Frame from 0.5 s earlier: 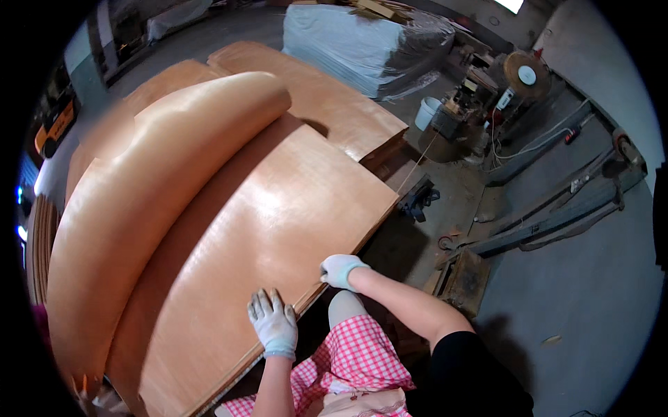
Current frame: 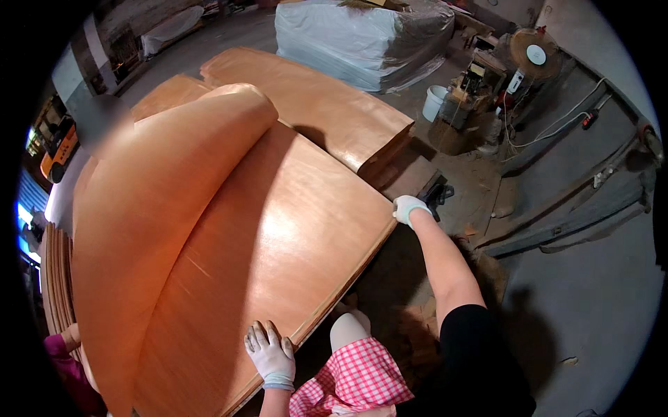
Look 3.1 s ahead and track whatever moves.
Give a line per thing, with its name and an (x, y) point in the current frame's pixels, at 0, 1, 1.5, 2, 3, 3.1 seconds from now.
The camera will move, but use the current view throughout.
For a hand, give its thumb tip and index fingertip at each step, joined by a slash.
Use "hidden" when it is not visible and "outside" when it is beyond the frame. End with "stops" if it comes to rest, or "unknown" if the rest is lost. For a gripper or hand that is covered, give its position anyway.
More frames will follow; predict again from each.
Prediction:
long narrow brown tape strip: (342, 286) (241, 385) (237, 391) (287, 340) (334, 291) (331, 292)
left hand: (284, 339)/(266, 324) (219, 406)/(220, 407) outside (239, 366)/(216, 357) (281, 343)/(253, 330) (280, 343)/(255, 332)
right hand: (395, 214)/(396, 209) (281, 363)/(281, 355) (331, 293)/(340, 279) (318, 306)/(327, 295) (401, 211)/(405, 210) (397, 215)/(400, 213)

